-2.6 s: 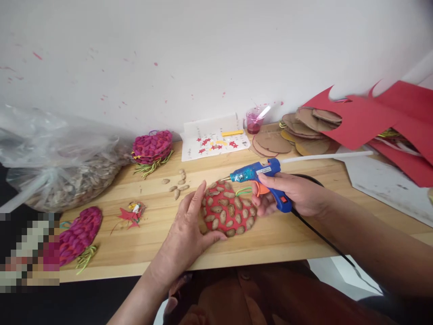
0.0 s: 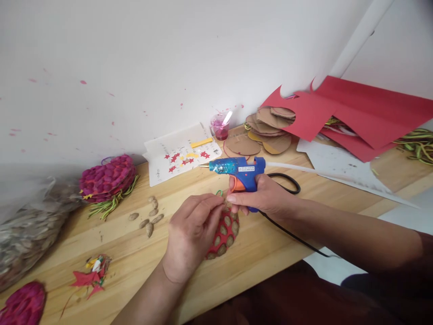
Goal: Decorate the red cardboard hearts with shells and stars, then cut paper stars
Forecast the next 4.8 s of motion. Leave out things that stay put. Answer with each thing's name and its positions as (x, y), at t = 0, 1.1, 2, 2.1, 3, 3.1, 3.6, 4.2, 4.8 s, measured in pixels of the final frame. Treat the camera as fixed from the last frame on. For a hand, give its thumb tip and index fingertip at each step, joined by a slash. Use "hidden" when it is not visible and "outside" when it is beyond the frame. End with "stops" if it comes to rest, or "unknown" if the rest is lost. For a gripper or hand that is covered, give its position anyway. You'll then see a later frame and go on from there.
blue hot glue gun: (242, 169) (253, 167) (249, 179) (248, 179) (249, 179) (248, 179) (247, 178) (248, 180) (247, 188)
tan pistachio shell: (224, 202) (203, 195) (196, 197) (196, 197) (197, 197) (197, 197) (197, 197) (196, 197) (188, 193)
left hand: (219, 207)/(224, 202) (203, 199)/(202, 203) (193, 198)/(195, 208) (193, 198)/(194, 209) (194, 198)/(195, 209) (193, 198)/(195, 209) (194, 199)/(194, 209) (193, 198)/(194, 210) (186, 194)/(187, 203)
right hand: (226, 202)/(232, 192) (248, 174)/(244, 198) (244, 188)/(240, 206) (244, 189)/(241, 206) (243, 190)/(243, 207) (244, 190)/(243, 207) (243, 189)/(244, 206) (243, 190)/(244, 206) (243, 202)/(243, 216)

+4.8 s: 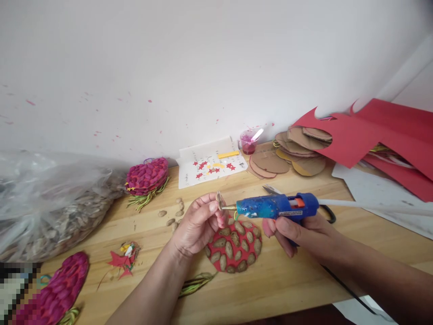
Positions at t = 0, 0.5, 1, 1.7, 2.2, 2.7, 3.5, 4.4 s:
blue hot glue gun: (279, 208) (278, 208) (278, 208) (278, 208) (277, 208) (267, 197) (258, 199) (257, 200)
tan pistachio shell: (220, 202) (219, 202) (219, 201) (219, 202) (218, 201) (212, 214) hidden hidden
left hand: (219, 203)/(216, 211) (219, 203)/(218, 209) (218, 203)/(216, 211) (217, 203)/(215, 213) (218, 203)/(216, 214) (206, 218)/(206, 216) (208, 231)/(212, 231) (209, 229)/(214, 229)
right hand: (275, 221)/(271, 235) (273, 222)/(273, 237) (272, 221)/(274, 236) (272, 221)/(274, 237) (270, 219)/(274, 237) (259, 200)/(261, 221) (250, 208)/(253, 224) (249, 209)/(250, 222)

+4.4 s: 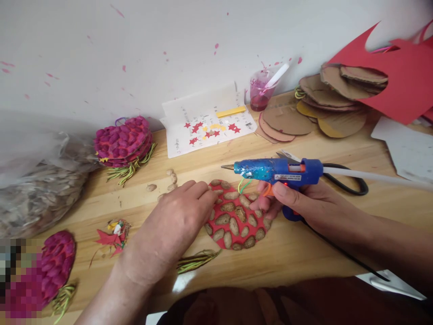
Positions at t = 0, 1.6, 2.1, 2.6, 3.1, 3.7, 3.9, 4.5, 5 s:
blue hot glue gun: (281, 172) (280, 173) (279, 174) (283, 172) (282, 173) (282, 171) (285, 170) (297, 161) (291, 161)
left hand: (209, 206)/(216, 204) (212, 201)/(216, 204) (212, 202)/(217, 205) (190, 218)/(211, 199) (210, 228)/(222, 202) (215, 227)/(225, 204) (215, 225)/(227, 203) (209, 222)/(225, 205) (214, 223)/(224, 204)
right hand: (269, 185)/(266, 200) (266, 186)/(261, 198) (267, 185)/(268, 202) (268, 186)/(273, 202) (270, 187)/(268, 199) (269, 188)/(269, 199) (273, 181)/(270, 194) (299, 164)/(274, 180) (285, 167)/(268, 181)

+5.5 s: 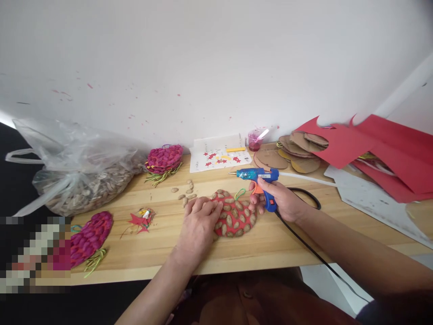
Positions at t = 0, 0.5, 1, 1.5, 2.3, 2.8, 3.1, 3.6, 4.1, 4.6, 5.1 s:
left hand: (216, 217)/(224, 205) (215, 217)/(225, 205) (215, 193)/(215, 196) (220, 194)/(221, 197) (218, 193)/(221, 194) (217, 195)/(220, 197) (219, 196)/(221, 199) (215, 190)/(217, 192) (218, 194)/(221, 196) (218, 196)/(221, 198) (220, 190)/(221, 192)

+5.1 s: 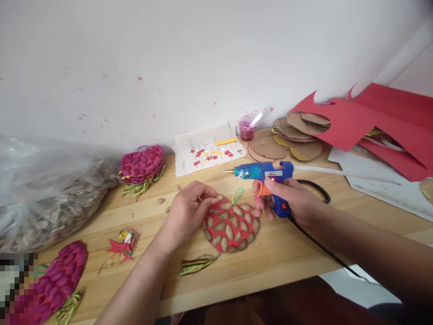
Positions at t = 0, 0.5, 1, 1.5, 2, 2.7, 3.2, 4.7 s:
blue hot glue gun: (268, 172) (270, 182) (272, 189) (271, 194) (270, 188) (272, 181) (265, 190) (277, 188)
dark brown pistachio shell: hidden (206, 189) (206, 189) (210, 192) (210, 192) (254, 210) (259, 223) (221, 190)
left hand: (214, 197)/(216, 199) (205, 192)/(204, 192) (206, 193)/(206, 193) (208, 195)/(208, 196) (209, 196)/(209, 196) (255, 214)/(253, 216) (264, 225)/(259, 230) (220, 192)/(218, 196)
right hand: (264, 179)/(257, 192) (263, 191)/(259, 207) (265, 200)/(261, 211) (265, 209)/(260, 218) (263, 201)/(263, 217) (255, 205)/(255, 204) (255, 217)/(259, 218) (272, 199)/(272, 220)

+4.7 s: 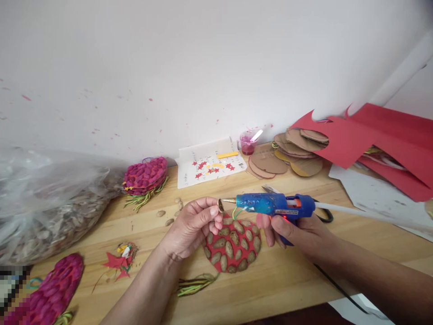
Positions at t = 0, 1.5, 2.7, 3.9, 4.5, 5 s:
blue hot glue gun: (276, 206) (274, 206) (273, 206) (272, 214) stops
right hand: (271, 218)/(272, 239) (265, 217)/(271, 239) (265, 218)/(269, 237) (264, 227)/(269, 245) stops

